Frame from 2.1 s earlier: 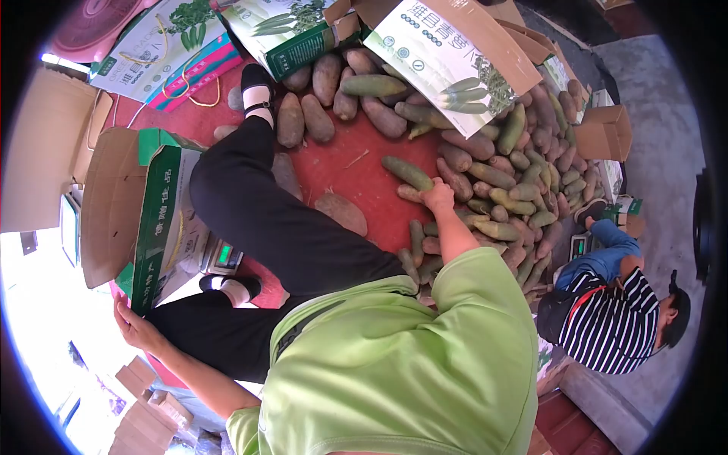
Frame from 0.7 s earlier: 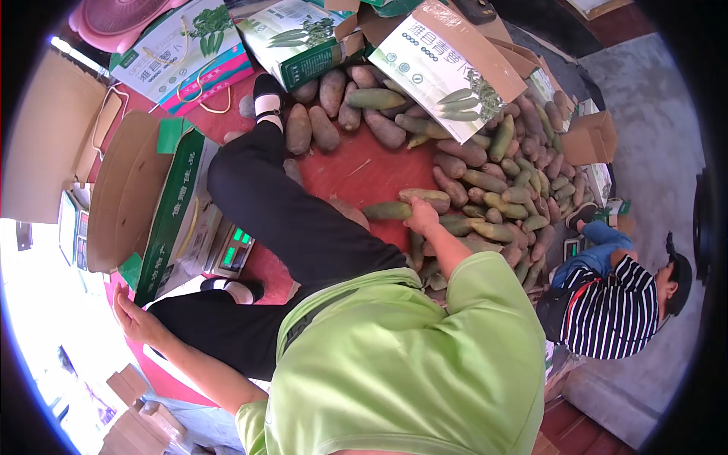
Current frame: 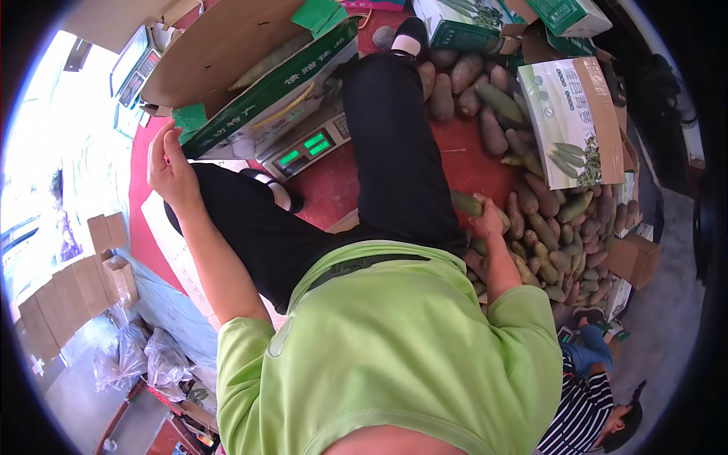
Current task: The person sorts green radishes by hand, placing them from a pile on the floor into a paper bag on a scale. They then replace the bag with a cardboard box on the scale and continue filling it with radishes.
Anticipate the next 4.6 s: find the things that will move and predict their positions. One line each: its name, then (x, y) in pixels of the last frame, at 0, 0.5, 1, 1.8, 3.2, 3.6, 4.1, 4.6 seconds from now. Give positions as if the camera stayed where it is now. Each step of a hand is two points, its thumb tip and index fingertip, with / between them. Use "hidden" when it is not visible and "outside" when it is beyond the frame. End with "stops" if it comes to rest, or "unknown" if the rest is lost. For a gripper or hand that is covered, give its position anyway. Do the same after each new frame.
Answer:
cardboard gift box with green flaps: (256, 85) (248, 77) (249, 63) (271, 46) (245, 54) (236, 62) (175, 106) (154, 244)
green radish: (466, 204) (486, 106) (474, 164) (483, 169) stops
left hand: (168, 130)/(172, 122) (165, 134)/(169, 124) (165, 134)/(168, 127) (196, 131)/(191, 121) (218, 119)/(212, 118) (212, 117)/(203, 119) (139, 191)/(137, 195) (158, 304)/(158, 305)
right hand: (470, 219)/(481, 202) (501, 135)/(516, 121) (497, 169)/(508, 156) (323, 7)/outside outside outside (154, 47)/(156, 39) (140, 198)/(140, 194)

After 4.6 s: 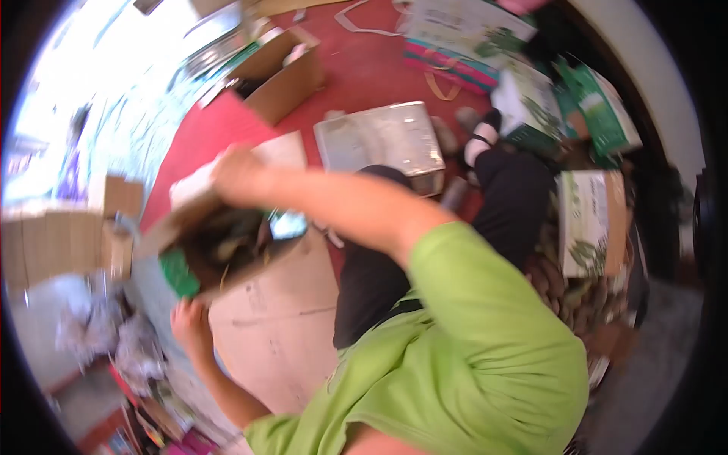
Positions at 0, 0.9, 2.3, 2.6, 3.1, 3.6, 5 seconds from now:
cardboard gift box with green flaps: (222, 241) (280, 295) (280, 295) (280, 295) (280, 295) (280, 295) hidden
white printed gift box with yellow handle: (591, 223) (591, 223) (595, 219) (596, 225) (596, 231) (619, 183) (425, 131)
left hand: (204, 307)/(202, 308) (268, 231)/(268, 219) (365, 137)/(361, 134) (370, 138)/(365, 135) (350, 140)/(346, 136) (344, 144)/(340, 140) (390, 162)/(395, 132)
right hand: (230, 186)/(229, 182) (458, 78)/(453, 75) (615, 243)/(624, 247) (605, 238)/(605, 239) (582, 249)/(584, 247) (609, 224)/(609, 215) (561, 231)/(561, 228)

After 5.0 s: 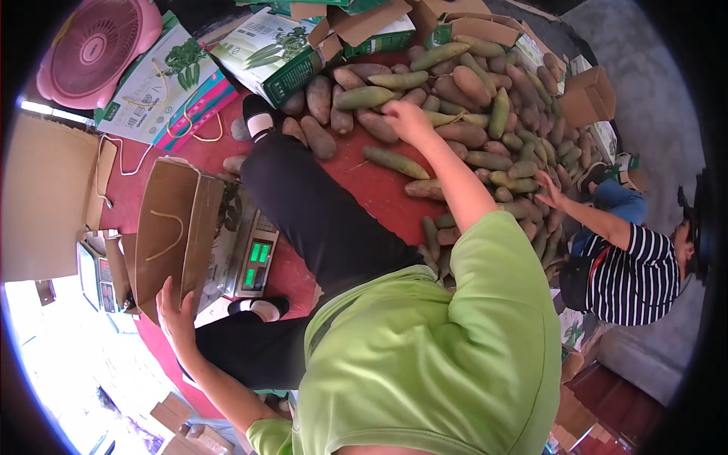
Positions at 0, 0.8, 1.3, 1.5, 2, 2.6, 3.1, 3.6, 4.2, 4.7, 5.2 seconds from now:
green radish: (396, 163) (396, 163) (380, 164) (380, 169) (391, 149) (150, 184) (178, 275) hidden hidden hidden hidden
long green radish: (441, 118) (441, 118) (441, 118) (441, 118) (441, 118) (441, 118) (441, 118) (441, 118) (422, 111) stops
left hand: (186, 295)/(167, 279) (193, 285)/(189, 282) (192, 286)/(189, 283) (192, 283)/(187, 278) (197, 289)/(191, 284) (198, 288)/(195, 284) (200, 287)/(198, 284) (200, 283)/(196, 282) stops
right hand: (386, 118)/(386, 113) (410, 174)/(415, 150) (396, 181)/(404, 167) (388, 189)/(400, 177) (402, 169)/(412, 154) (185, 165)/(167, 151) (177, 258)/(172, 252) (158, 181)/(146, 172) (405, 118)/(401, 107) (392, 118)/(390, 111) (401, 120)/(396, 116)

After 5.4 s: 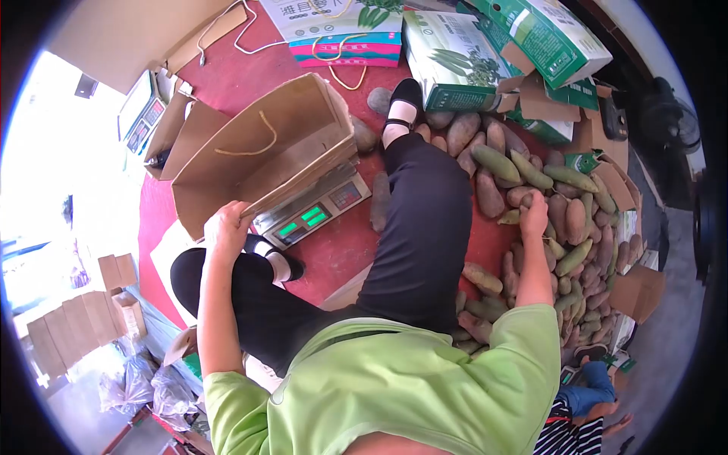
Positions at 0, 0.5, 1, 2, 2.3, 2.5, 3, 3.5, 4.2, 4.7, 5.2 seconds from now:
white printed gift box with yellow handle: (264, 154) (262, 169) (255, 168) (280, 159) (278, 162) (279, 163) (279, 162) (278, 157) (265, 156) (256, 173) (274, 160)
long green radish: (544, 223) (490, 98) (292, 135) hidden hidden hidden hidden hidden (299, 156) stops
stout brownish radish: (522, 259) (522, 259) (522, 259) (522, 259) (522, 259) (522, 259) (520, 255) (501, 249) (493, 147) (280, 125) hidden
left hand: (251, 214)/(250, 210) (256, 228)/(258, 222) (254, 230)/(258, 222) (255, 217)/(254, 209) stops
right hand: (526, 208)/(531, 193) (520, 106)/(536, 80) (278, 126)/(299, 92) (479, 235)/(479, 235) (480, 277)/(479, 277) (507, 272)/(514, 272) (518, 258)/(534, 265) (499, 249)/(517, 252) (506, 165)/(520, 136) (286, 144)/(289, 92) (478, 149)/(483, 135)

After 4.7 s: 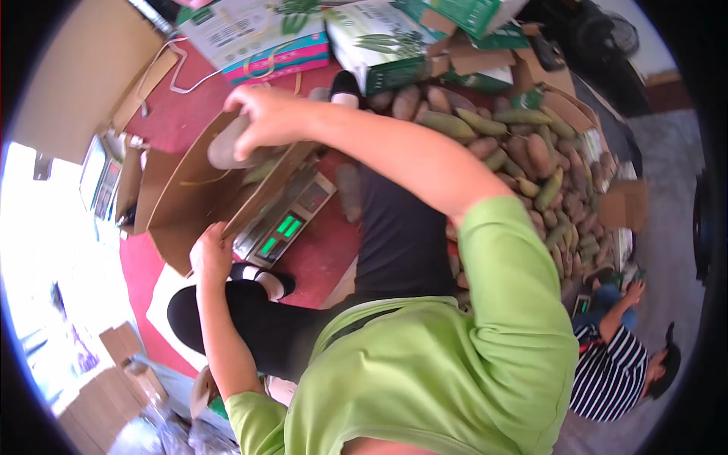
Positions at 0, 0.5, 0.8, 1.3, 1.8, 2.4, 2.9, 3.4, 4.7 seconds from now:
white printed gift box with yellow handle: (222, 193) (236, 176) (236, 173) (242, 173) (235, 170) (226, 173) (218, 177) (215, 180) (234, 176)
stout brownish radish: (233, 142) hidden hidden hidden hidden (267, 143) stops
yellowish-brown radish: (467, 234) (467, 234) (467, 234) (463, 233) (474, 239) (475, 242) (467, 207) (340, 67) hidden
right hand: (243, 150)/(234, 105) (421, 109)/(422, 96) (478, 213)/(479, 208) (468, 235)/(467, 226) (448, 240)/(444, 232) (448, 247)/(447, 240) (471, 201)/(479, 193) (365, 69)/(374, 28) (485, 263)/(490, 255)

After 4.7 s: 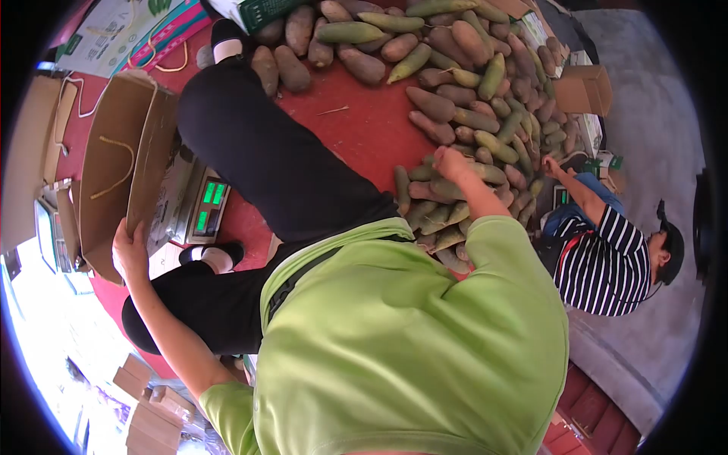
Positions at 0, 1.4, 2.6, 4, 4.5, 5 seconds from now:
thick green radish: (425, 172) (288, 23) hidden hidden hidden hidden
dark green radish: (428, 191) (428, 191) (428, 191) (430, 169) (425, 145) (423, 146)
left hand: (138, 223)/(132, 218) (140, 227)/(132, 221) (138, 225)/(132, 218) (121, 253)/(112, 244) (119, 250)/(110, 240) (123, 246)/(113, 237)
right hand: (433, 165)/(436, 157) (313, 47)/(294, 2) (372, 75)/(373, 62) (443, 166)/(445, 169) (432, 148)/(431, 157) (445, 143)/(436, 150)

